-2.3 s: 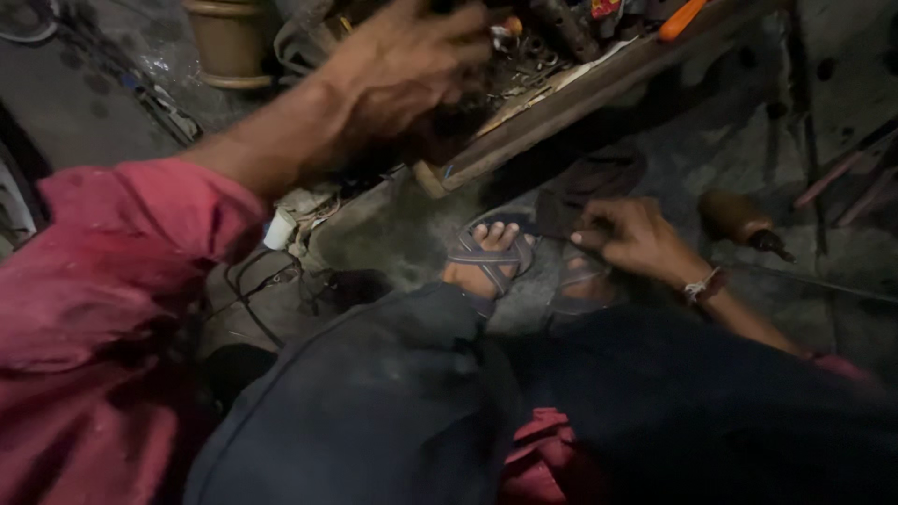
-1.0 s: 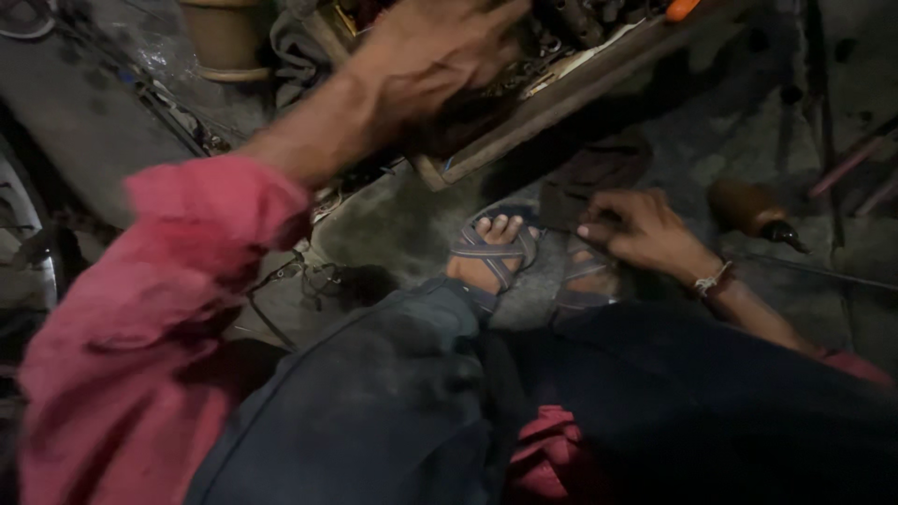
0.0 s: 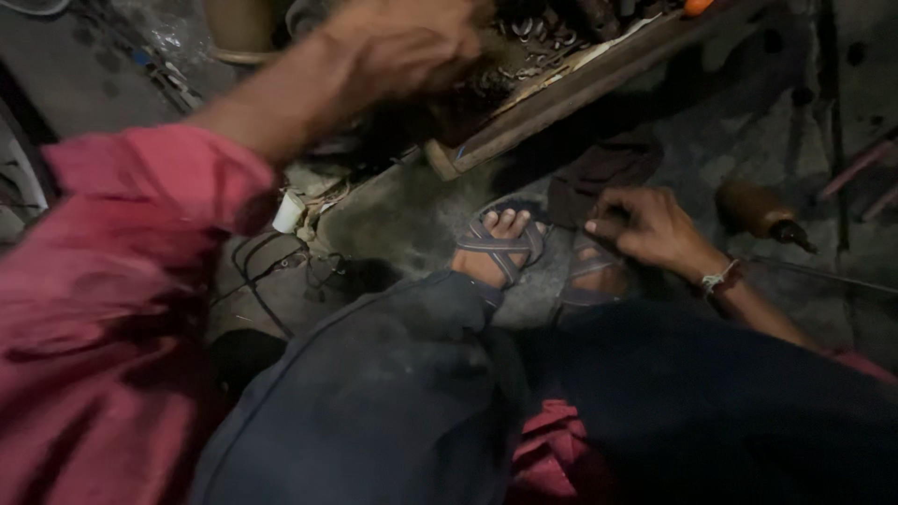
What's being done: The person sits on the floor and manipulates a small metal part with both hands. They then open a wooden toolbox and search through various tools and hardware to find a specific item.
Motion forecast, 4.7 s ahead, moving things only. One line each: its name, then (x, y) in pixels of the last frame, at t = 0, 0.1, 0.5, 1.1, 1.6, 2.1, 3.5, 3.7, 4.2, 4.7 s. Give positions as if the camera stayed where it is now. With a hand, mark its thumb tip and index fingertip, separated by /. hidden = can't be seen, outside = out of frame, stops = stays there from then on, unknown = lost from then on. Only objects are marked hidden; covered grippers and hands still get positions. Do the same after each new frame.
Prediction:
left hand: (444, 43)/(490, 25) (482, 41)/(507, 27) unknown

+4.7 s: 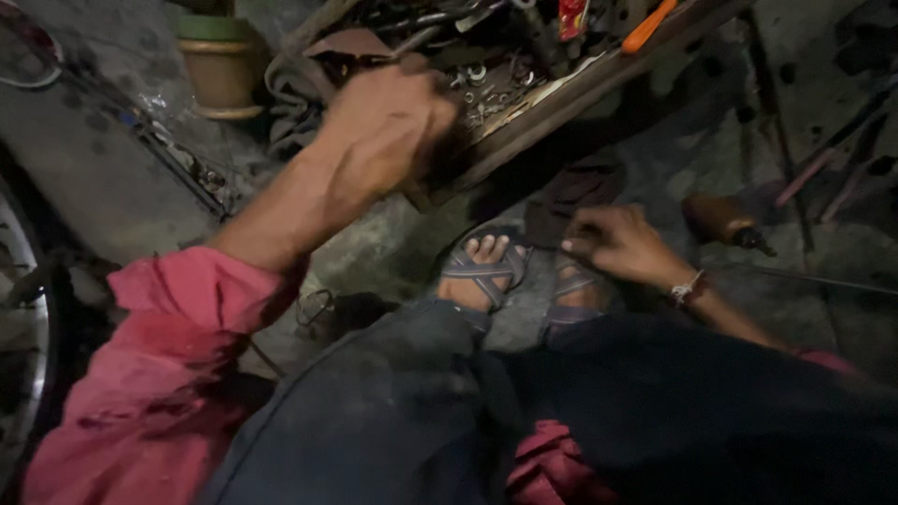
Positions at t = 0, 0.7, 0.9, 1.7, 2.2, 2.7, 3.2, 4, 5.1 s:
left hand: (433, 142)/(430, 129) (447, 157)/(445, 149) (514, 104)/(531, 68) (461, 135)/(480, 102) (459, 122)/(465, 102) (467, 127)/(487, 96) (468, 150)/(466, 132) (491, 174)/(465, 123) (440, 162)/(460, 114)

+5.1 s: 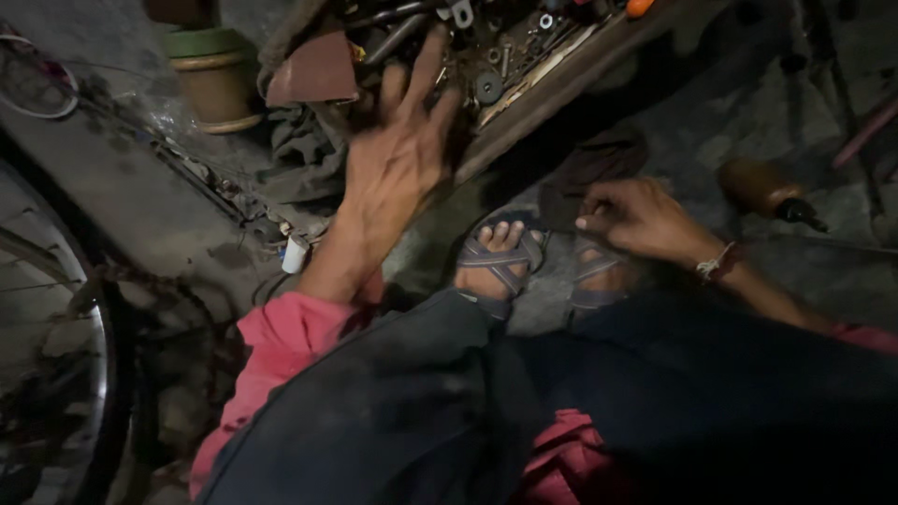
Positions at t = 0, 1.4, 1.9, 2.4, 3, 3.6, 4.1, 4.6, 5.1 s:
left hand: (434, 140)/(449, 87) (481, 140)/(471, 89) (489, 136)/(483, 97) (578, 110)/(554, 24) (535, 106)/(524, 35) (524, 160)/(506, 93) (531, 100)/(517, 33) (523, 156)/(499, 83) (537, 124)/(521, 59)

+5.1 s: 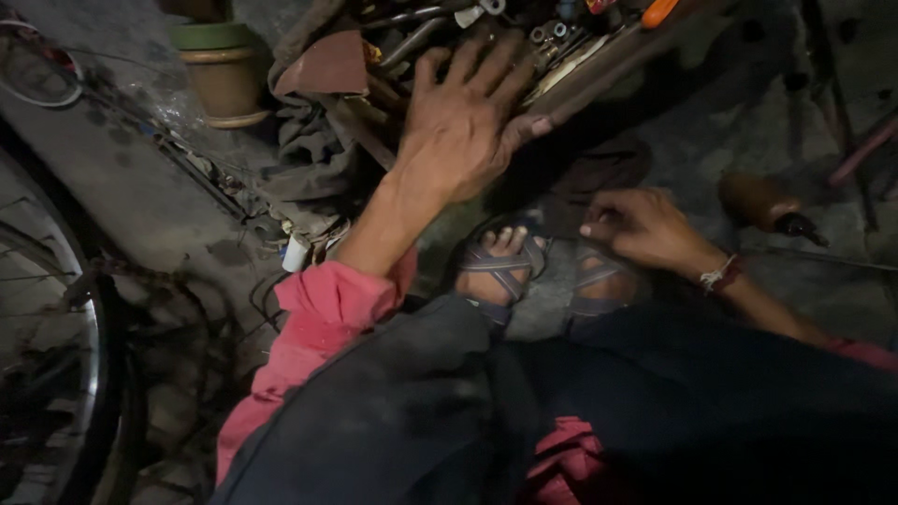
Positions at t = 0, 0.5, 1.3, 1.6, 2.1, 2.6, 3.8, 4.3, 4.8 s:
thin metal rod: (761, 250) (763, 250) (769, 248) (769, 246) (766, 245) (775, 245) (771, 245) (777, 241) (780, 239)
left hand: (545, 125)/(529, 61) (550, 122)/(524, 53) (549, 139)/(508, 26) (584, 123)/outside (580, 114)/outside (515, 55)/(525, 38) (550, 59)/(536, 70) (549, 47)/(550, 53) (524, 66)/(535, 60)

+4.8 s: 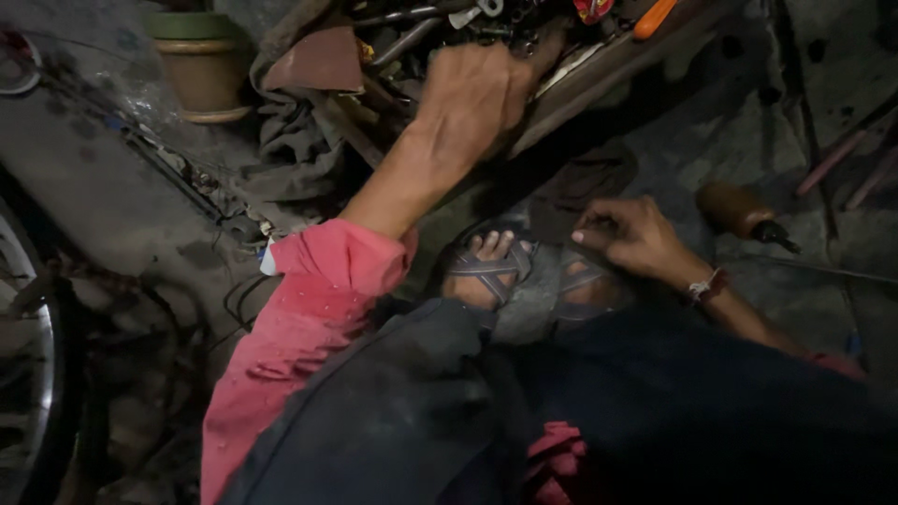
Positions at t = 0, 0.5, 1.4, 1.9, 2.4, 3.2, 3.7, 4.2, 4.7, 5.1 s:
red and yellow packet: (592, 10) (610, 4) (474, 57) (382, 93) stops
left hand: (517, 85)/(528, 81) (537, 3)/outside (594, 5)/outside (520, 85)/(554, 46) (515, 137)/(527, 111) (487, 80)/(496, 49) (497, 125)/(481, 133) (569, 45)/(601, 3) (555, 76)/(575, 46) (502, 132)/(511, 110)

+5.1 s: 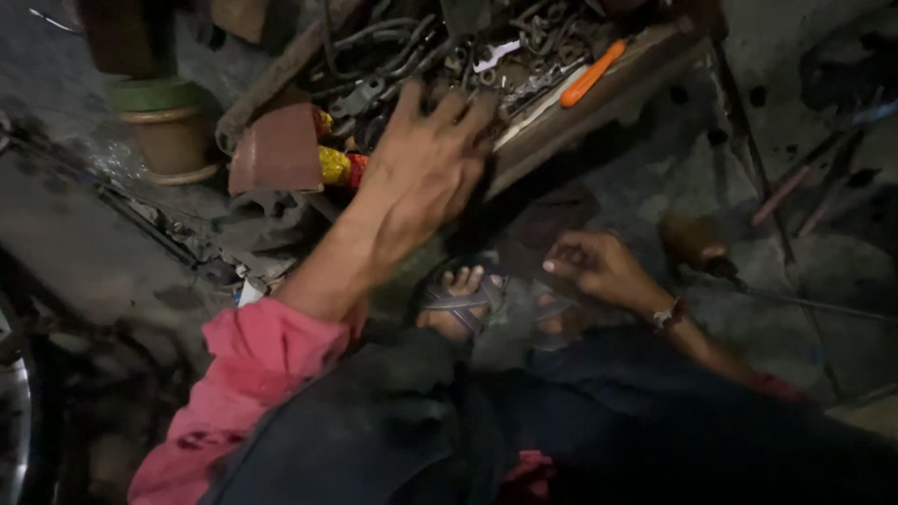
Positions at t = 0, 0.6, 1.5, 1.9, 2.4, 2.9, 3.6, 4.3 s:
left hand: (469, 176)/(477, 155) (478, 194)/(511, 142) (488, 213)/(471, 151) (517, 213)/(479, 166) (542, 162)/(520, 113) (550, 165)/(508, 112) (535, 180)/(490, 141) (576, 36)/(554, 42)

